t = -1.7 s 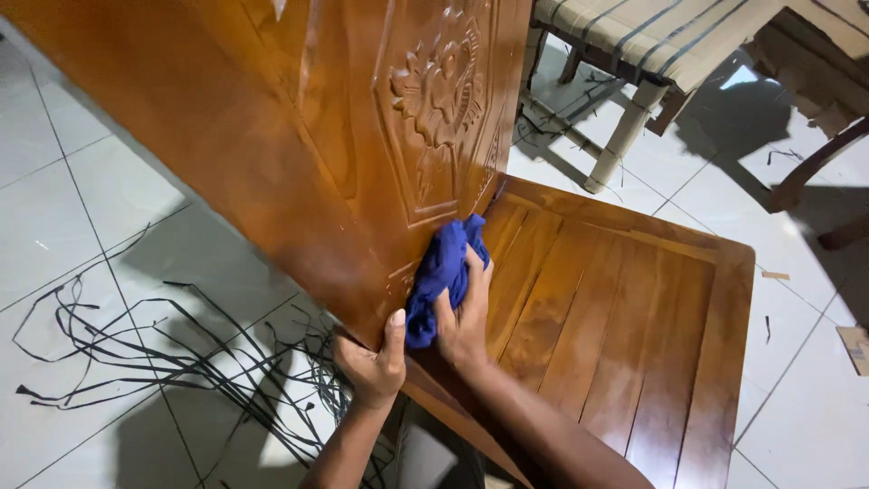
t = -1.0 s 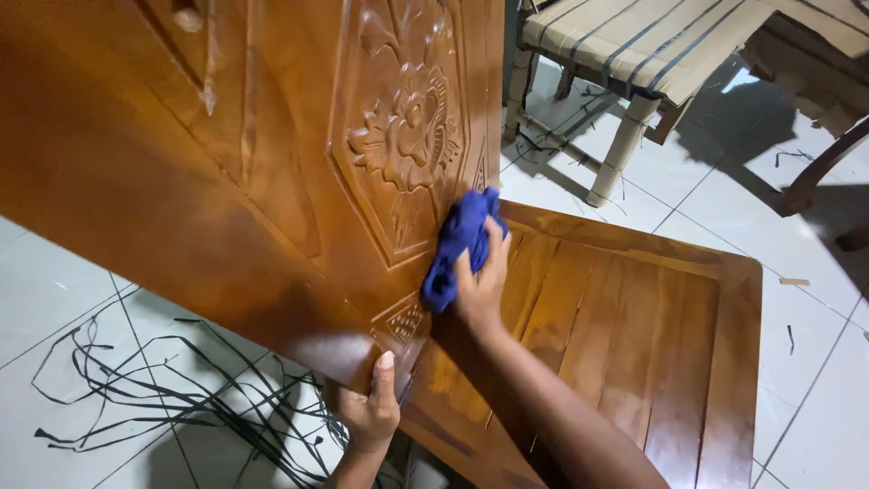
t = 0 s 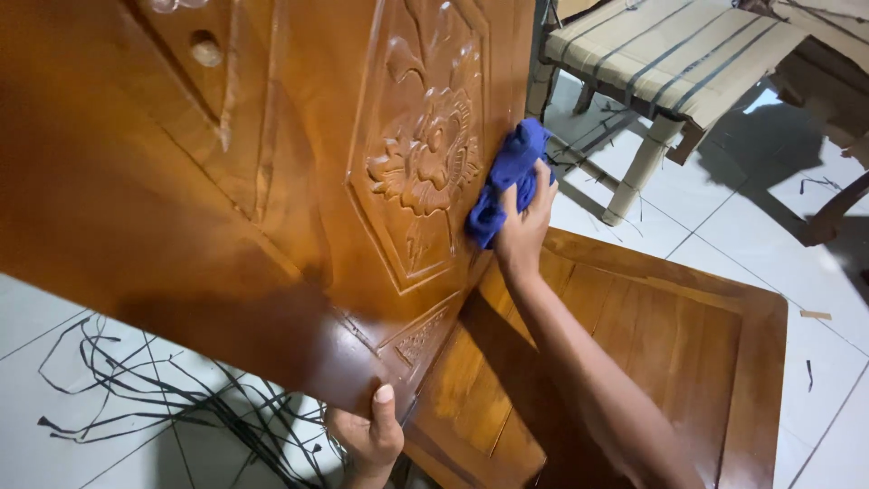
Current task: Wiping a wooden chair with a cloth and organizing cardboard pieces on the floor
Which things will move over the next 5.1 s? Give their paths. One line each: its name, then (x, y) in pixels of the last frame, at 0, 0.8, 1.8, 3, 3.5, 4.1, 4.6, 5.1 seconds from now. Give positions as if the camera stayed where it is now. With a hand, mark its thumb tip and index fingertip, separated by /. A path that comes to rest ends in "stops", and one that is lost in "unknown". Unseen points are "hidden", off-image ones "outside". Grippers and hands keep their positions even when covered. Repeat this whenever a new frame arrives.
blue cloth: (509, 181) (443, 300) (363, 368) (387, 354) (372, 373) (384, 343) (357, 357) (396, 250)
left hand: (382, 389)/(382, 386) (354, 403)/(374, 380) (391, 376)/(378, 351) (373, 396)/(367, 371) (376, 406)/(387, 376) (360, 407)/(382, 378) (366, 402)/(365, 365) (354, 347)/(327, 312)
right hand: (508, 185)/(525, 158) (436, 312)/(446, 274) (327, 438)/(338, 361) (349, 395)/(367, 319) (329, 421)/(351, 348) (337, 381)/(367, 305) (310, 433)/(330, 330) (375, 285)/(391, 208)

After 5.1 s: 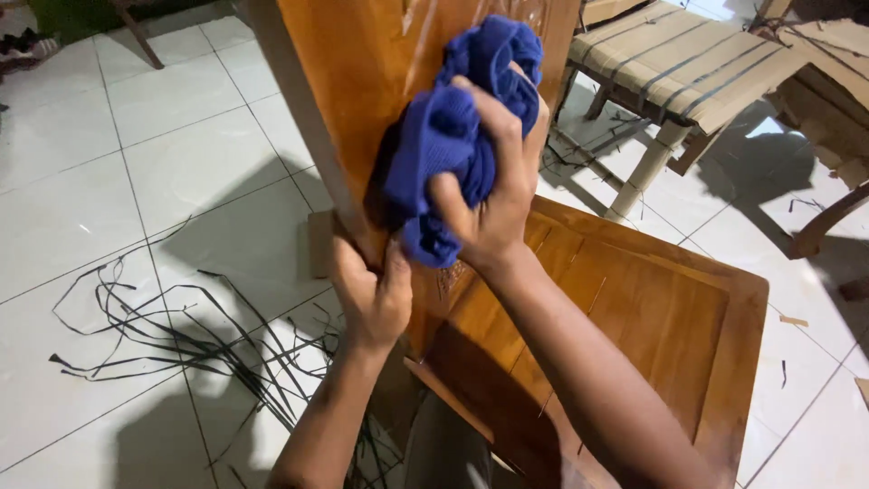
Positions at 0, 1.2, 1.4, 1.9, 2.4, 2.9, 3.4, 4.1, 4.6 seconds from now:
blue cloth: (459, 136) (475, 154) (493, 160) (508, 127) (532, 98) (549, 73) (496, 232) (524, 294) (529, 297)
left hand: (401, 243)/(377, 217) (404, 235)/(367, 224) (397, 240)/(366, 240) (394, 243)/(363, 230) (386, 244)/(347, 220) (392, 250)/(355, 230) (384, 230)/(365, 226) (399, 220)/(385, 200) (403, 216)/(382, 192)
right hand: (436, 169)/(460, 96) (458, 166)/(482, 119) (482, 169)/(506, 130) (505, 132)/(524, 96) (528, 97)/(544, 72) (556, 65)/(561, 49) (493, 228)/(506, 205) (520, 303)/(520, 274) (525, 306)/(525, 276)

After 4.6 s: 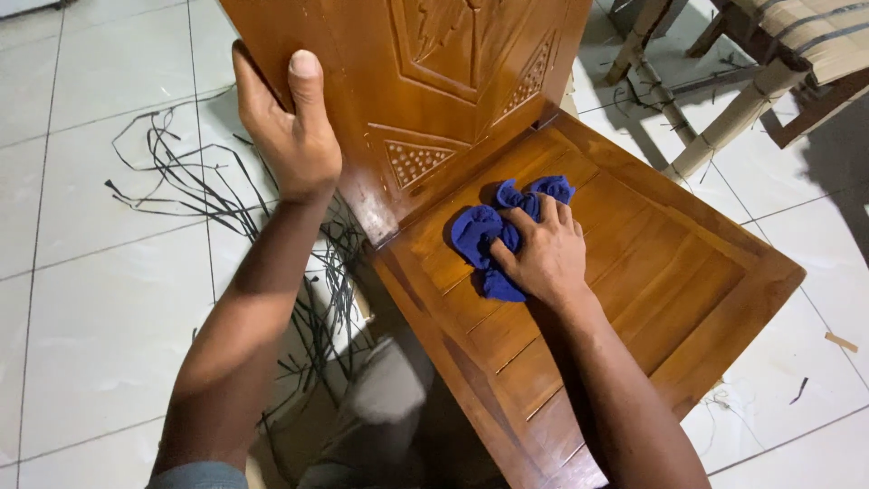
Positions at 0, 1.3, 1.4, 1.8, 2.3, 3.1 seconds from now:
blue cloth: (502, 234) (512, 190) (513, 194) (499, 205) (458, 206) (398, 125)
left hand: (303, 64)/(292, 33) (292, 74)/(265, 54) (285, 67)/(260, 53) (305, 51)/(270, 25) (320, 96)/(291, 79) (289, 61)/outside
right hand: (495, 241)/(506, 210) (503, 199)/(518, 171) (506, 202)/(520, 175) (490, 210)/(508, 190) (447, 212)/(458, 189) (397, 151)/(414, 99)

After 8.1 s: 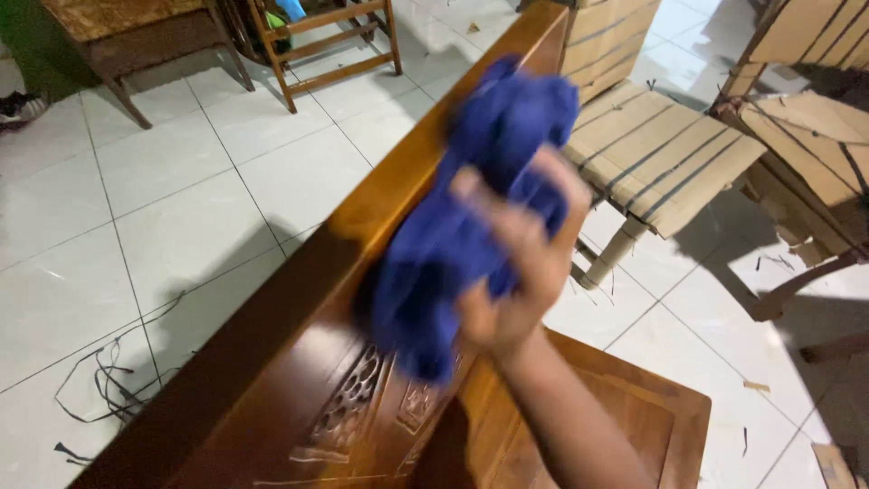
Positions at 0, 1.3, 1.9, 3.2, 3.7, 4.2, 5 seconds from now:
blue cloth: (468, 217) (411, 425) outside (507, 415) (490, 371) (421, 483) outside
right hand: (455, 274)/(469, 194) (409, 427)/(421, 386) outside (499, 416)/(507, 387) (479, 362)/(495, 337) outside/(424, 481) outside

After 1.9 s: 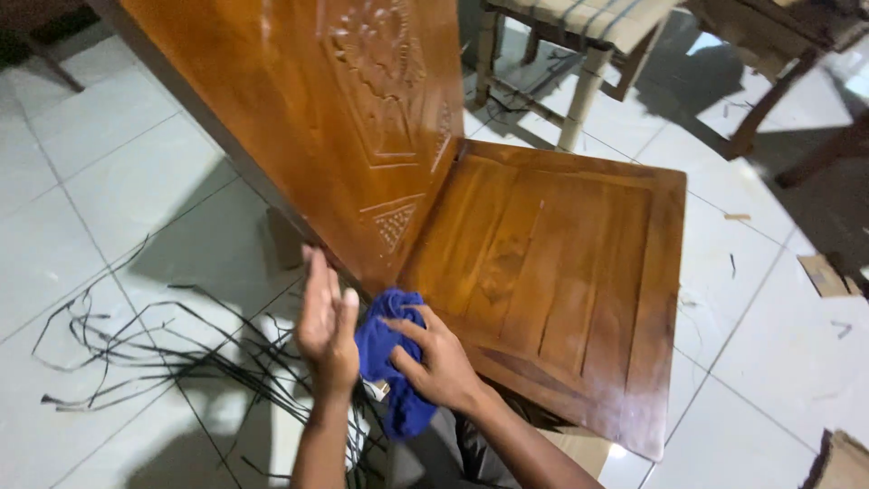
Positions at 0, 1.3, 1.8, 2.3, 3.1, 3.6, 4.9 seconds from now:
blue cloth: (394, 356) (494, 245) (475, 217) (422, 291) (620, 419) (619, 407) (624, 478)
left hand: (354, 298)/(319, 255) (487, 350)/(486, 323) (417, 356)/(441, 356) (411, 369)/(435, 377) (572, 375)/(557, 318) (568, 365)/(558, 312) (681, 436)/(671, 378)
right hand: (396, 353)/(383, 323) (486, 249)/(490, 224) (462, 212)/(473, 191) (411, 316)/(423, 301) (618, 432)/(632, 416) (619, 420)/(635, 406) (639, 485)/(652, 447)

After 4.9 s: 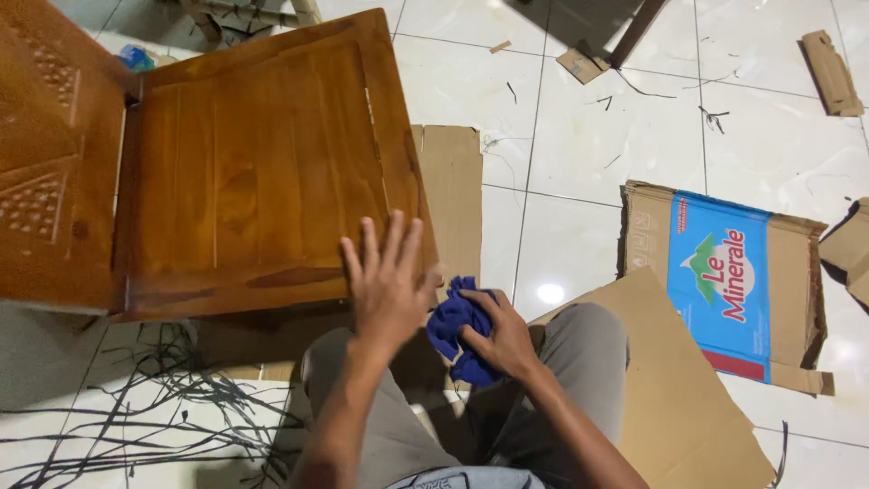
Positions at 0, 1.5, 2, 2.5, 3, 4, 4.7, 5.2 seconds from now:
blue cloth: (462, 330) (529, 264) stops
plain brown cardboard sheet: (659, 387) (659, 387) (659, 387) (659, 387) (659, 387) (659, 387) (653, 344) (652, 344)
left hand: (443, 267)/(417, 222) (452, 269)/(447, 225) (439, 307)/(446, 290) (397, 383)/(404, 365) (388, 355)/(375, 326) (464, 316)/(465, 325) (561, 372)/(555, 348) (558, 364)/(541, 343)
right hand: (462, 329)/(461, 291) (477, 268)/(485, 248) (452, 280)/(451, 261) (443, 300)/(444, 258) (426, 291)/(434, 256) (512, 295)/(502, 261) (580, 393)/(612, 361) (591, 398)/(608, 364)

